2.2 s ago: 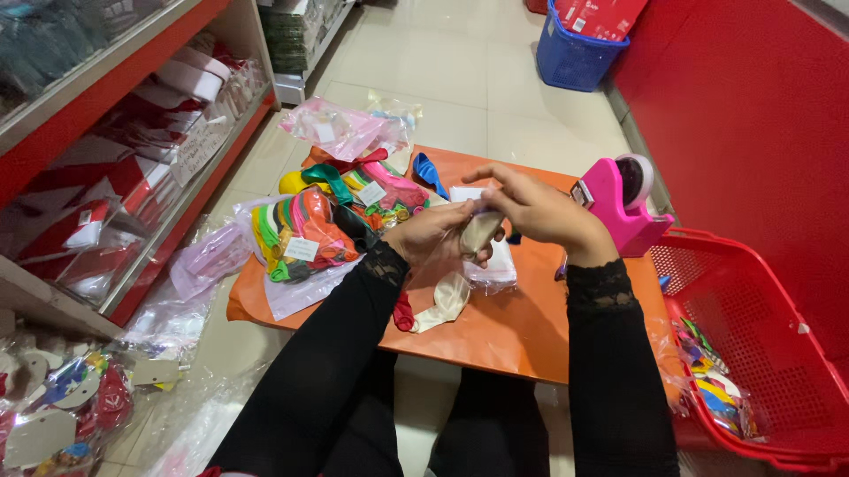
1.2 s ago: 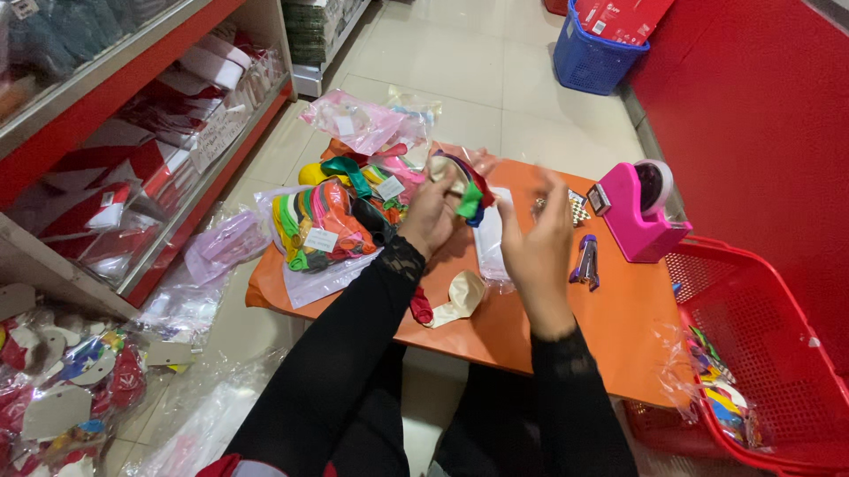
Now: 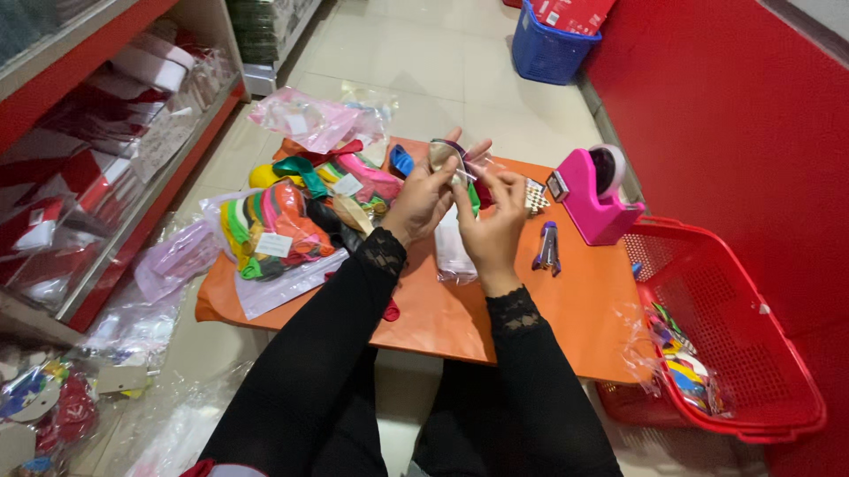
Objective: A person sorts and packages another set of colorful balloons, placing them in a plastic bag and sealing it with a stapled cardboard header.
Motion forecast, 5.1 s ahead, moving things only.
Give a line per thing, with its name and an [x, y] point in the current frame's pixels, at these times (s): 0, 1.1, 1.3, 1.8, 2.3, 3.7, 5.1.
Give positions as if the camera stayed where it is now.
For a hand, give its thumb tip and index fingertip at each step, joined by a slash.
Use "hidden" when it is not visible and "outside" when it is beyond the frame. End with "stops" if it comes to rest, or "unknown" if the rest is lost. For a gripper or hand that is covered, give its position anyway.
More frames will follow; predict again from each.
clear plastic bag with a small bunch of balloons: [455, 170] [442, 178] [456, 172] [449, 197] [428, 202] [438, 187] [439, 168]
left hand: [459, 158]/[458, 125] [459, 162]/[458, 149] [476, 179]/[484, 175] [441, 161]/[447, 170] [424, 156]/[413, 155] [418, 155]/[434, 160] [418, 145]/[433, 148]
right hand: [454, 190]/[474, 171] [451, 206]/[451, 193] [463, 197]/[471, 191] [454, 205]/[453, 200] [459, 226]/[426, 188] [445, 194]/[474, 159] [469, 183]/[478, 182]

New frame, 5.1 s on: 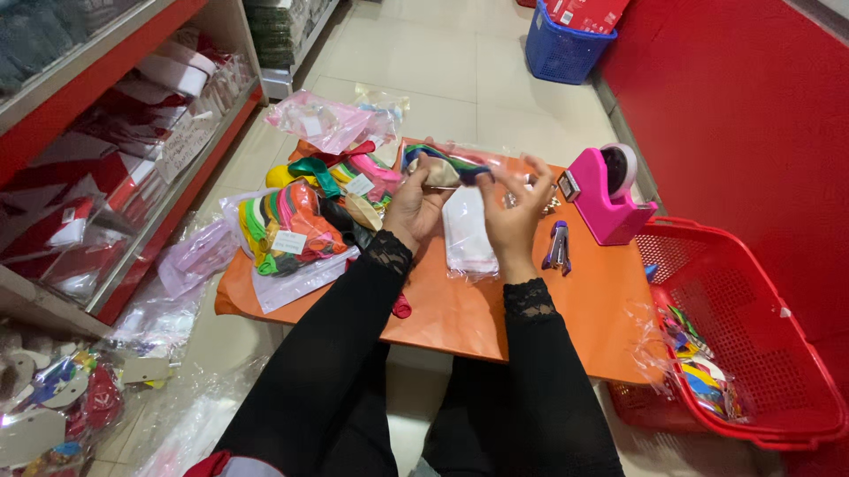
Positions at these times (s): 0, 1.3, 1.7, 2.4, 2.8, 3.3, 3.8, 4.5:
clear plastic bag with a small bunch of balloons: [448, 168] [469, 196] [472, 208] [473, 207] [467, 204] [469, 202] [471, 212] [476, 216]
left hand: [428, 145]/[442, 148] [470, 172]/[485, 181] [479, 183]/[487, 200] [481, 196]/[471, 210] [461, 179]/[468, 190] [454, 175]/[467, 187] [460, 176]/[472, 194] [484, 183]/[489, 193]
right hand: [477, 182]/[487, 181] [472, 198]/[487, 184] [468, 206]/[482, 213] [463, 243]/[475, 229] [466, 209]/[480, 199] [483, 188]/[485, 189] [479, 193]/[481, 199] [483, 195]/[490, 192]

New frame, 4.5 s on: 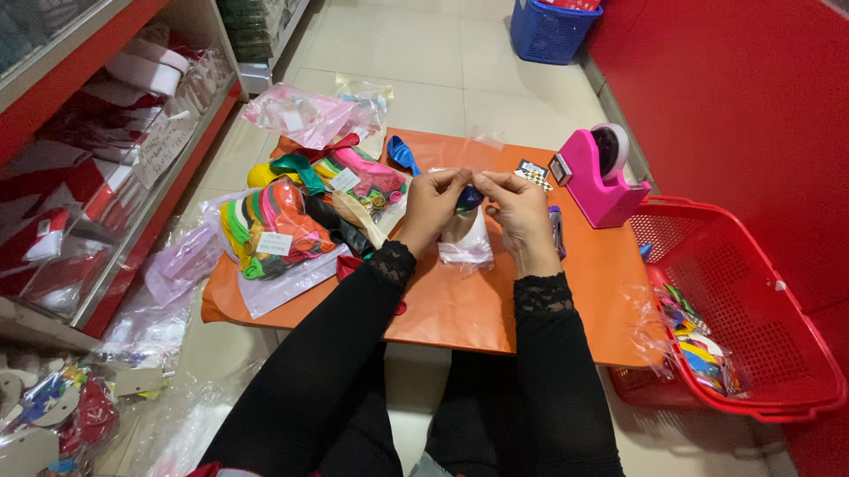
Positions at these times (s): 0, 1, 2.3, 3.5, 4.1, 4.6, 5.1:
clear plastic bag with a small bunch of balloons: [466, 205] [468, 205] [464, 215] [443, 198] [454, 228] [460, 220] [455, 217]
left hand: [472, 171]/[478, 181] [479, 181]/[480, 202] [458, 168]/[462, 196] [414, 151]/[432, 168] [462, 176]/[480, 166] [461, 187]/[478, 172] [456, 188]/[480, 175]
right hand: [472, 183]/[479, 180] [479, 192]/[488, 207] [498, 167]/[489, 176] [452, 193]/[453, 201] [478, 172]/[482, 170] [478, 170]/[482, 175] [482, 172]/[484, 180]

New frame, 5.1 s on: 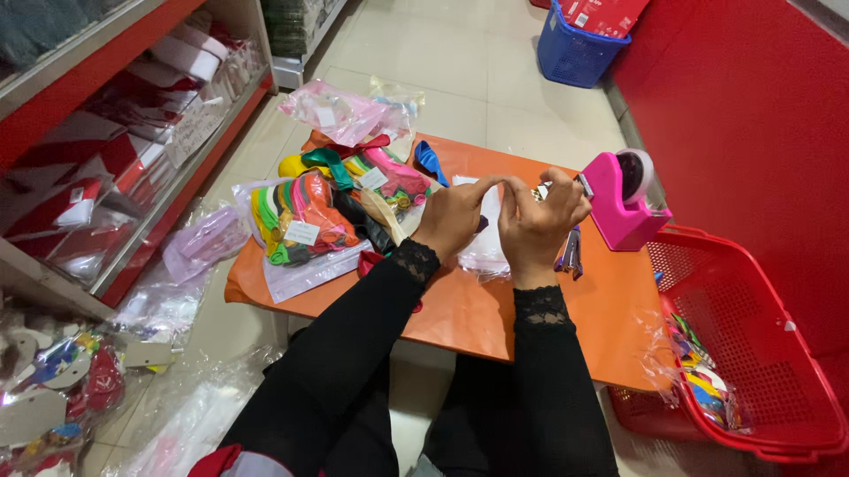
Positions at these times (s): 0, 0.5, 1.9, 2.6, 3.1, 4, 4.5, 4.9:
clear plastic bag with a small bunch of balloons: [479, 225] [482, 225] [476, 227] [491, 235] [491, 235] [493, 238] [487, 233] [487, 232]
thin clear plastic strip: hidden hidden hidden [528, 206] [530, 209] [542, 218] [681, 304] [661, 298]
left hand: [483, 197]/[507, 187] [482, 195]/[497, 189] [473, 183]/[484, 189] [485, 202]/[512, 194] [482, 202]/[511, 194] [483, 207]/[515, 199] [472, 199]/[502, 187] [473, 195]/[501, 185]
right hand: [511, 184]/[512, 192] [517, 188]/[523, 195] [594, 236]/[605, 230] [540, 222]/[540, 219] [545, 227]/[559, 224] [550, 224]/[557, 228] [688, 296]/[703, 298] [665, 307]/[675, 303]

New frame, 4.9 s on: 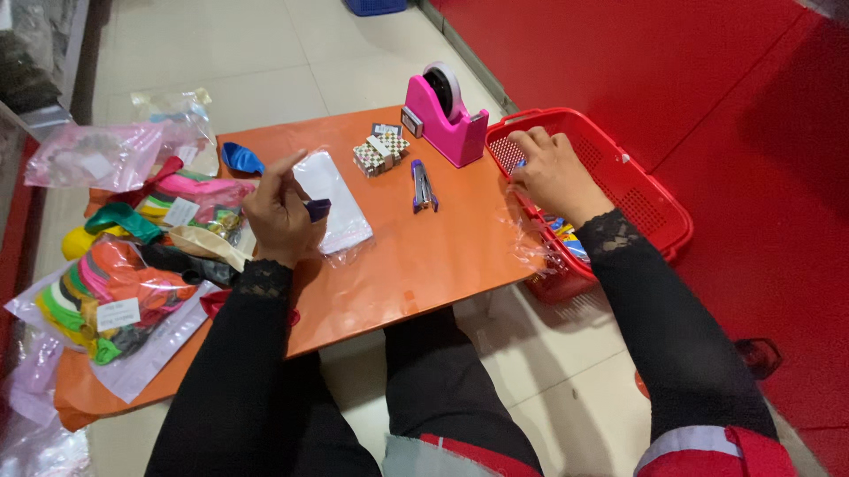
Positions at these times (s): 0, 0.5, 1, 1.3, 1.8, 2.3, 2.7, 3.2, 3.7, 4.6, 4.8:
clear plastic bag with a small bunch of balloons: [317, 211] [315, 210] [313, 206] [312, 207] [313, 206] [312, 206] [313, 207] [341, 212] [339, 331] [354, 255] [358, 259]
left hand: [282, 182]/[304, 159] [279, 179]/[298, 157] [273, 175]/[275, 145] [272, 175]/[275, 145] [275, 174]/[279, 145] [275, 173]/[278, 145] [274, 177]/[275, 146] [313, 187]/[268, 129] [352, 318]/[320, 208] [361, 310]/[358, 311] [368, 323]/[362, 320]
right hand: [516, 195]/[521, 187] [543, 197]/[526, 200] [538, 194]/[522, 202] [524, 177]/[528, 185] [508, 174]/[512, 197] [494, 201]/[528, 187] [505, 145]/[519, 145] [363, 179]/[361, 175] [335, 287]/[333, 285] [386, 304]/[369, 301] [390, 320]/[382, 313]

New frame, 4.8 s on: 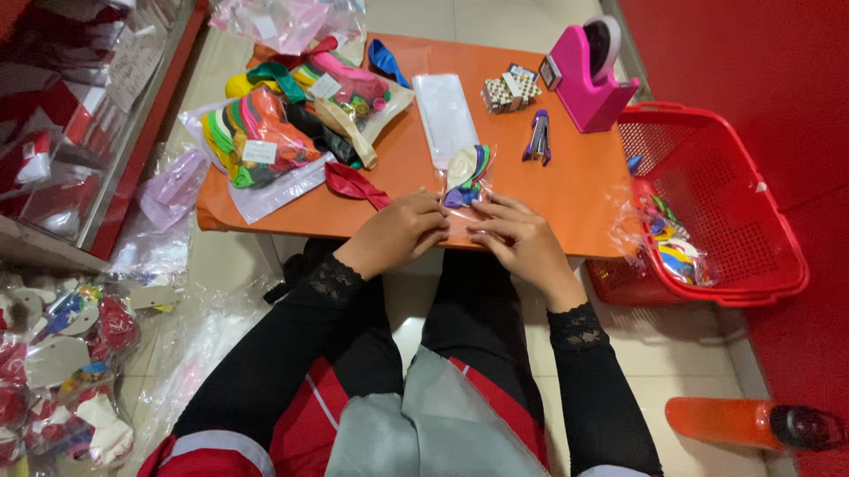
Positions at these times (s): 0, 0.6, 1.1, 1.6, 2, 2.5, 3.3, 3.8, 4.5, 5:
left hand: [451, 239]/[446, 235] [447, 239]/[442, 236] [436, 243]/[444, 237] [443, 245]/[441, 240] [450, 246]/[443, 239] [445, 233]/[437, 231] [447, 235]/[437, 242] [444, 232]/[446, 213] [455, 248]/[446, 242] [447, 233]/[435, 226]
right hand: [473, 242]/[469, 233] [489, 232]/[485, 215] [445, 185]/[442, 153] [496, 190]/[475, 172] [479, 246]/[484, 239] [484, 235]/[495, 242] [477, 239]/[491, 246] [474, 240]/[500, 230] [476, 252]/[481, 247] [478, 238]/[495, 225]

